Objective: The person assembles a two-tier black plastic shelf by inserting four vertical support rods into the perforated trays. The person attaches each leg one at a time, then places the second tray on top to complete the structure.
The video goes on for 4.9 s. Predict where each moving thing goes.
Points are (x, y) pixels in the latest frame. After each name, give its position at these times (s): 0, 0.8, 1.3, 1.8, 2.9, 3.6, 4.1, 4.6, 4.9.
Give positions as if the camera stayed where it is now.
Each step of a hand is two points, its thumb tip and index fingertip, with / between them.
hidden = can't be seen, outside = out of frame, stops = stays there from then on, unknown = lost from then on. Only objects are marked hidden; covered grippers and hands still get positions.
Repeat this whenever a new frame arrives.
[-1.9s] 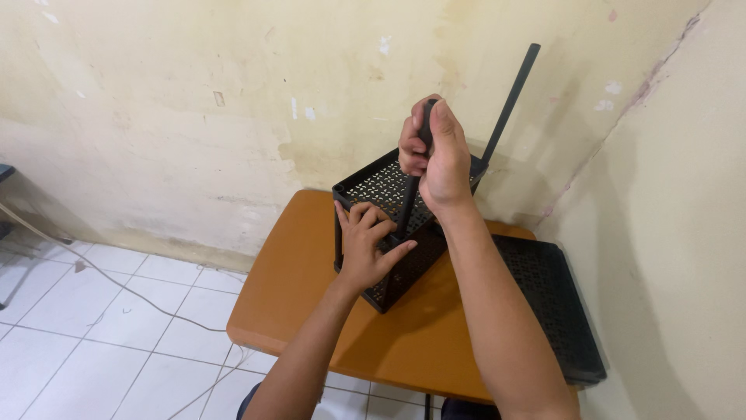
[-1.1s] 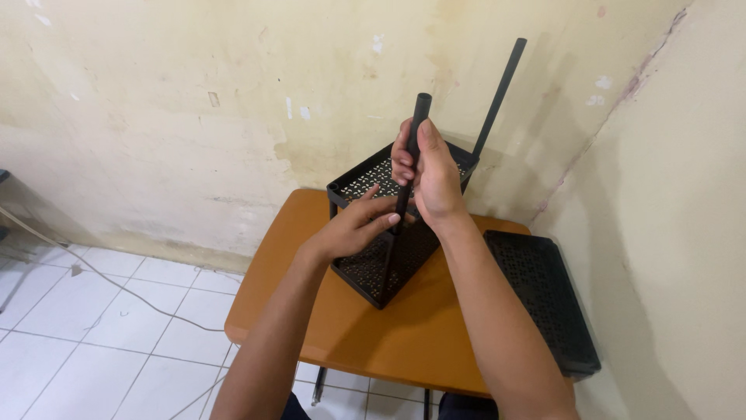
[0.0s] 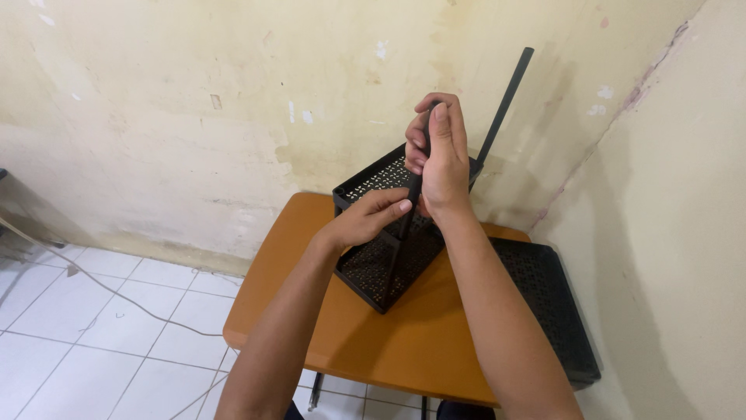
left hand: (414, 203)/(417, 212) (405, 231)/(400, 208) (405, 229)/(401, 224) (404, 227)/(406, 222) (407, 228)/(403, 218) (408, 223)/(409, 216) (409, 224)/(395, 223) (407, 207)/(414, 207) (412, 204)/(412, 214)
right hand: (443, 103)/(419, 111) (431, 117)/(411, 132) (440, 122)/(415, 141) (443, 98)/(418, 120) (441, 107)/(419, 121) (443, 106)/(417, 109) (442, 105)/(419, 123) (433, 104)/(407, 114) (441, 103)/(416, 118)

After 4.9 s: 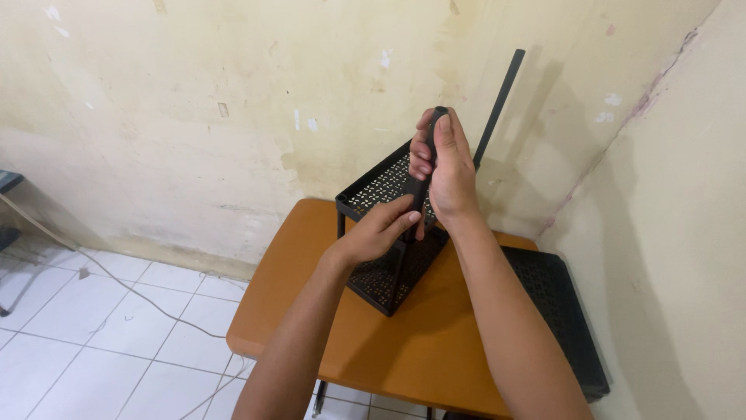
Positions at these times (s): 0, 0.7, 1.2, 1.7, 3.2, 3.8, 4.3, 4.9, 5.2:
left hand: (418, 214)/(418, 224) (411, 206)/(422, 220) (415, 211)/(412, 225) (414, 209)/(420, 223) (408, 207)/(425, 212) (414, 219)/(412, 226) (414, 226)/(416, 225) (412, 230)/(408, 227) (412, 237)/(411, 231)
right hand: (447, 114)/(422, 129) (450, 113)/(421, 129) (458, 112)/(428, 136) (453, 102)/(425, 122) (438, 109)/(415, 115) (435, 118)/(417, 127) (440, 124)/(423, 109) (448, 118)/(422, 137) (438, 111)/(424, 140)

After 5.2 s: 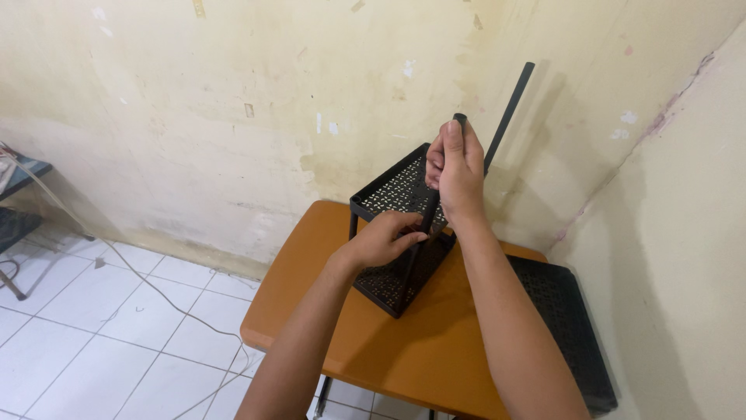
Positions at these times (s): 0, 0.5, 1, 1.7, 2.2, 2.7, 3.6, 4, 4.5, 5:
right hand: (456, 118)/(441, 145) (448, 125)/(438, 144) (441, 155)/(431, 162) (443, 165)/(428, 171) (447, 163)/(432, 180) (444, 170)/(429, 174) (468, 135)/(447, 126) (466, 123)/(441, 134) (455, 145)/(436, 146) (457, 147)/(437, 158)

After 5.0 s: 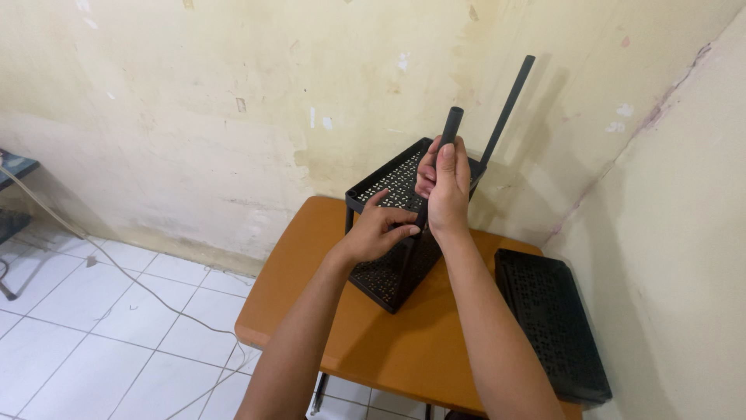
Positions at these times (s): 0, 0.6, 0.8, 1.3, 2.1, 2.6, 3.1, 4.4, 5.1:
black support rod: (436, 173) (437, 171) (437, 171) (438, 172) (439, 173) (441, 172) (447, 169) (530, 152) (530, 152)
left hand: (415, 231)/(417, 225) (414, 233)/(416, 228) (414, 233)/(417, 228) (416, 234)/(420, 228) (416, 237)/(420, 232) (414, 237)/(419, 231) (422, 233)/(419, 228) (392, 239)/(401, 225) (437, 256)/(434, 234)
right hand: (451, 142)/(431, 152) (442, 171)/(424, 185) (443, 171)/(424, 186) (449, 159)/(433, 153) (444, 159)/(427, 160) (445, 166)/(428, 176) (443, 178)/(428, 174) (490, 210)/(504, 191) (450, 256)/(455, 243)

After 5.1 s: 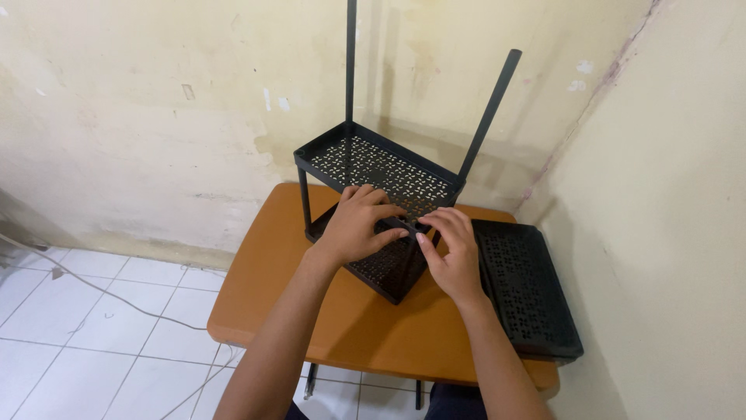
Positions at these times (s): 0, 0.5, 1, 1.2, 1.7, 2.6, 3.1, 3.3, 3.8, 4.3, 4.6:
black support rod: hidden (496, 286) (494, 285) (497, 285) (512, 239) (435, 146) (431, 146) stops
left hand: (405, 236)/(401, 214) (418, 233)/(414, 216) (417, 225)/(407, 221) (407, 218)/(391, 223) (393, 204)/(385, 208) (410, 220)/(413, 210) (414, 218)/(409, 209) (416, 219)/(410, 212) (415, 219)/(413, 212) (416, 219)/(412, 207) (417, 222)/(407, 217)
right hand: (418, 234)/(422, 220) (509, 255)/(510, 246) (494, 285)/(499, 270) (495, 290)/(502, 272) (506, 252)/(510, 238) (423, 168)/(432, 144) (420, 170)/(425, 143) (417, 174)/(424, 146) (410, 189)/(420, 176) (413, 190)/(415, 172) (412, 181)/(421, 167)

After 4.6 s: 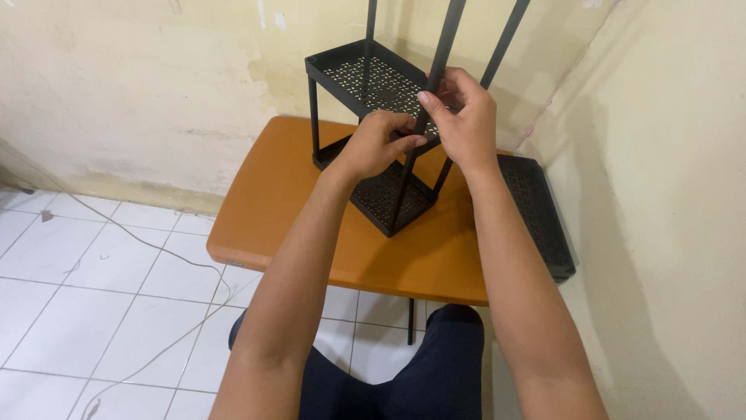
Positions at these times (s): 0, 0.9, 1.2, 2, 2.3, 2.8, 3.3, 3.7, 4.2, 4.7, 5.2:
left hand: (424, 140)/(413, 137) (419, 135)/(412, 137) (420, 137)/(413, 138) (418, 130)/(421, 134) (418, 132)/(418, 135) (420, 114)/(428, 122) (425, 119)/(416, 131) (416, 116)/(416, 131) (420, 123)/(418, 132) (416, 118)/(425, 132) (419, 117)/(426, 131)
right hand: (421, 93)/(431, 78) (417, 91)/(426, 78) (418, 91)/(425, 72) (432, 36)/(438, 16) (432, 39)/(437, 24) outside outside/(445, 5) outside outside/(454, 3) outside outside

